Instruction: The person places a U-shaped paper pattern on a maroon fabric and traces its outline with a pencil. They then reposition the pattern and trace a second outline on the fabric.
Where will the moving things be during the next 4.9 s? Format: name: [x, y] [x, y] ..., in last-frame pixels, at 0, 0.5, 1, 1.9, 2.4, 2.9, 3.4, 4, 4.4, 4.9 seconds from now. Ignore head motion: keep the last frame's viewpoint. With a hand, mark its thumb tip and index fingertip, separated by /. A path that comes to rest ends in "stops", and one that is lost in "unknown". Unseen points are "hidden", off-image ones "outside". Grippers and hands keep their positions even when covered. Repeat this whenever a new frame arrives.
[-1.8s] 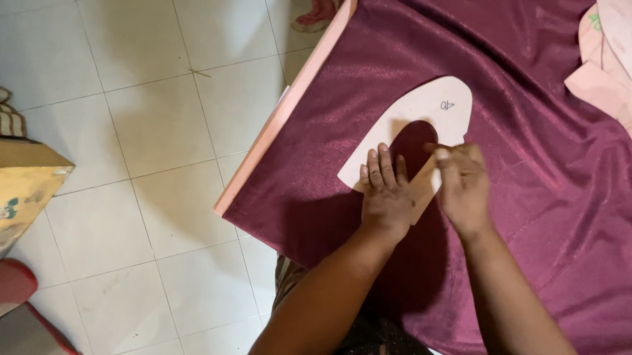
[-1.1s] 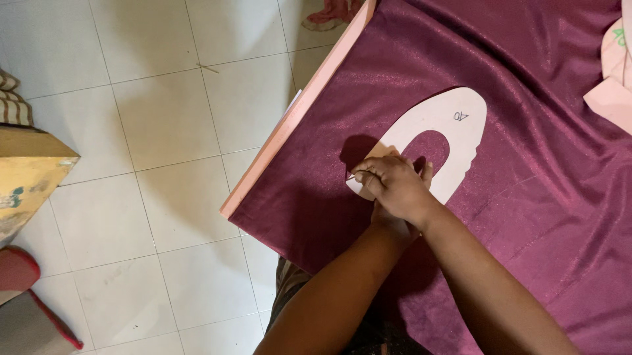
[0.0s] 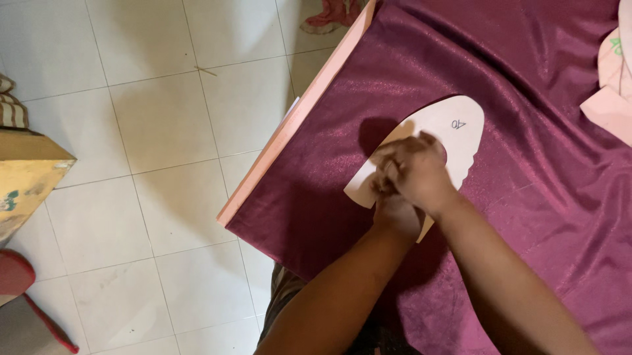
thin pencil: [379, 165] [416, 127] [425, 113] [462, 94] [450, 103] [453, 107] [476, 104] [485, 111] [490, 125] [489, 121]
left hand: [423, 204]/[427, 157] [411, 200]/[425, 149] [410, 196]/[428, 146] [409, 198]/[447, 150] [404, 213]/[446, 148] [396, 192]/[445, 151] [401, 197]/[455, 145] [404, 195]/[455, 143] [405, 201]/[456, 146] [408, 200]/[459, 146]
right hand: [382, 155]/[378, 152] [412, 119]/[410, 121] [433, 109]/[430, 105] [468, 91]/[459, 94] [450, 108]/[450, 103] [463, 111]/[462, 103] [480, 104]/[482, 100] [485, 115]/[487, 112] [495, 129]/[496, 128] [492, 121]/[494, 119]

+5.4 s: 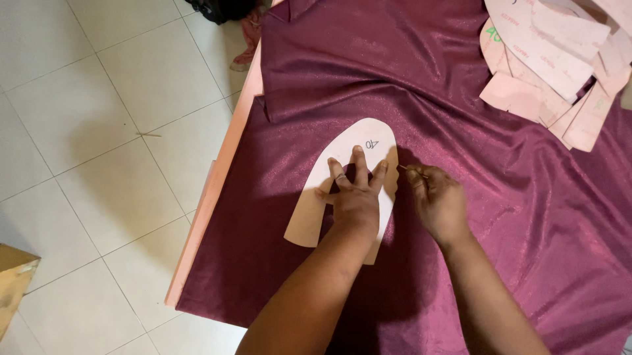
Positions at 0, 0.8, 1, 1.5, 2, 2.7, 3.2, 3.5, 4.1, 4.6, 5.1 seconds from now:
thin pencil: [407, 169] [408, 176] [406, 174] [407, 182] [407, 176] [405, 197] [407, 193] [408, 175] [407, 166] [403, 198] [403, 204]
right hand: [410, 174]/[411, 172] [412, 179]/[413, 177] [412, 181]/[413, 178] [410, 190]/[413, 186] [412, 173]/[415, 174] [409, 203]/[412, 201] [415, 194]/[414, 192] [409, 170]/[411, 171] [411, 167]/[413, 164] [405, 202]/[407, 199] [410, 213]/[409, 209]

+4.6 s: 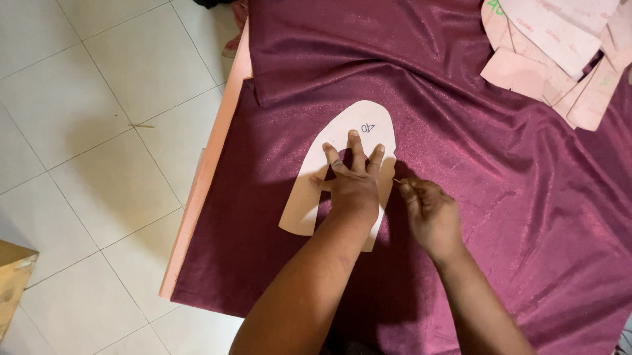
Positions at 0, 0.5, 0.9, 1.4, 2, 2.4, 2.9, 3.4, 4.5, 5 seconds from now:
thin pencil: [400, 181] [400, 188] [401, 190] [398, 210] [392, 220] [384, 246] [381, 252] [377, 258] [356, 257] [361, 256]
left hand: [338, 203]/[383, 145] [335, 206]/[383, 146] [356, 204]/[384, 146] [342, 198]/[382, 146] [350, 219]/[382, 146] [343, 201]/[385, 141] [349, 220]/[383, 143] [355, 222]/[382, 144] [341, 194]/[381, 143] [345, 196]/[381, 141]
right hand: [403, 186]/[404, 183] [408, 197]/[407, 193] [408, 195]/[406, 192] [408, 219]/[402, 214] [400, 225]/[399, 222] [391, 252]/[389, 248] [389, 265]/[387, 260] [386, 269]/[384, 264] [362, 264]/[361, 259] [365, 267]/[365, 260]

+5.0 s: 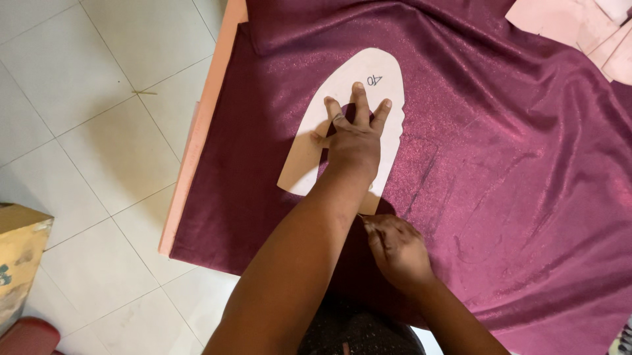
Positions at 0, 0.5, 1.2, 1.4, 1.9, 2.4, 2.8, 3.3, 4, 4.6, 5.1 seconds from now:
thin pencil: [364, 219] [380, 222] [360, 209] [360, 206] [369, 208] [359, 206] [368, 175] [377, 149] [384, 133] [385, 116] [382, 111]
left hand: [349, 156]/[389, 96] [349, 160]/[388, 99] [353, 182]/[387, 98] [352, 182]/[387, 97] [360, 182]/[384, 104] [296, 129]/[354, 112] [296, 123]/[351, 100] [296, 112]/[349, 87] [300, 110]/[349, 89] [299, 108]/[351, 86] [302, 114]/[348, 91]
right hand: [368, 230]/[368, 223] [389, 235]/[391, 232] [360, 214]/[364, 206] [360, 215]/[362, 208] [372, 220]/[375, 218] [358, 213]/[361, 208] [366, 184]/[369, 181] [375, 159]/[378, 157] [382, 141]/[387, 138] [381, 115]/[382, 112] [379, 115]/[383, 113]

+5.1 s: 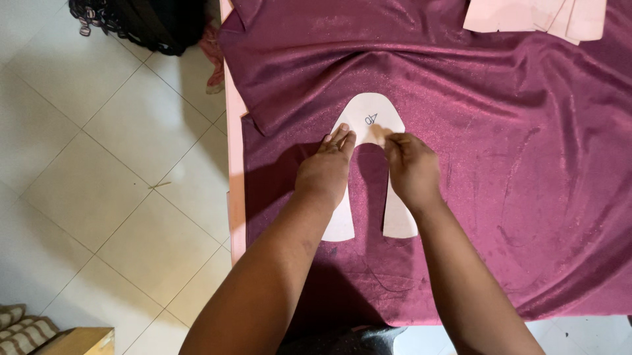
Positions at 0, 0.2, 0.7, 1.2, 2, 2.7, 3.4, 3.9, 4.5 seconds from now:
thin pencil: [388, 139] [370, 144] [358, 151] [356, 156] [359, 224] [362, 240] [343, 244] [347, 244] [333, 248]
left hand: [318, 165]/[349, 131] [327, 163]/[351, 131] [324, 162]/[349, 130] [327, 177]/[350, 129] [333, 210]/[352, 134] [325, 203]/[353, 130] [327, 206]/[350, 134] [326, 206]/[354, 131] [322, 202]/[353, 134]
right hand: [386, 144]/[389, 140] [373, 145]/[372, 140] [364, 157]/[362, 150] [361, 162]/[359, 154] [365, 230]/[362, 221] [367, 246]/[365, 241] [352, 251]/[346, 246] [348, 252]/[345, 244] [332, 249]/[333, 252]

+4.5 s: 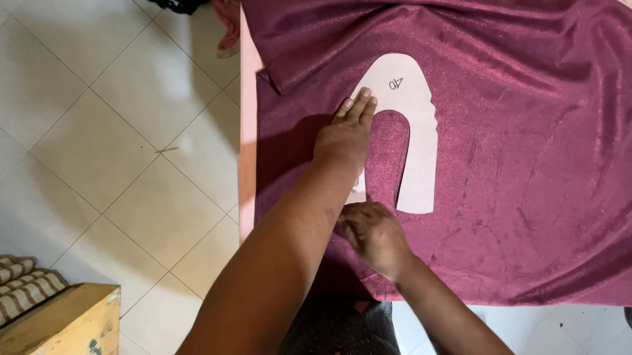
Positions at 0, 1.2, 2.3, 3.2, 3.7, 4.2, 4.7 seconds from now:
U-shaped paper pattern marked 40: [394, 95] [394, 95] [394, 95] [465, 111] [511, 180] [501, 206] [509, 188]
thin pencil: [344, 219] [361, 215] [371, 164] [472, 219] [489, 271] [490, 296] [528, 289]
left hand: [335, 172]/[374, 100] [337, 165]/[371, 101] [339, 159]/[374, 97] [335, 194]/[327, 169] outside unknown
right hand: [342, 219]/[344, 222] [364, 220]/[365, 217] [374, 166]/[375, 159] [461, 227]/[454, 221] [481, 273]/[473, 267] [478, 296]/[470, 295] [510, 280]/[507, 288]

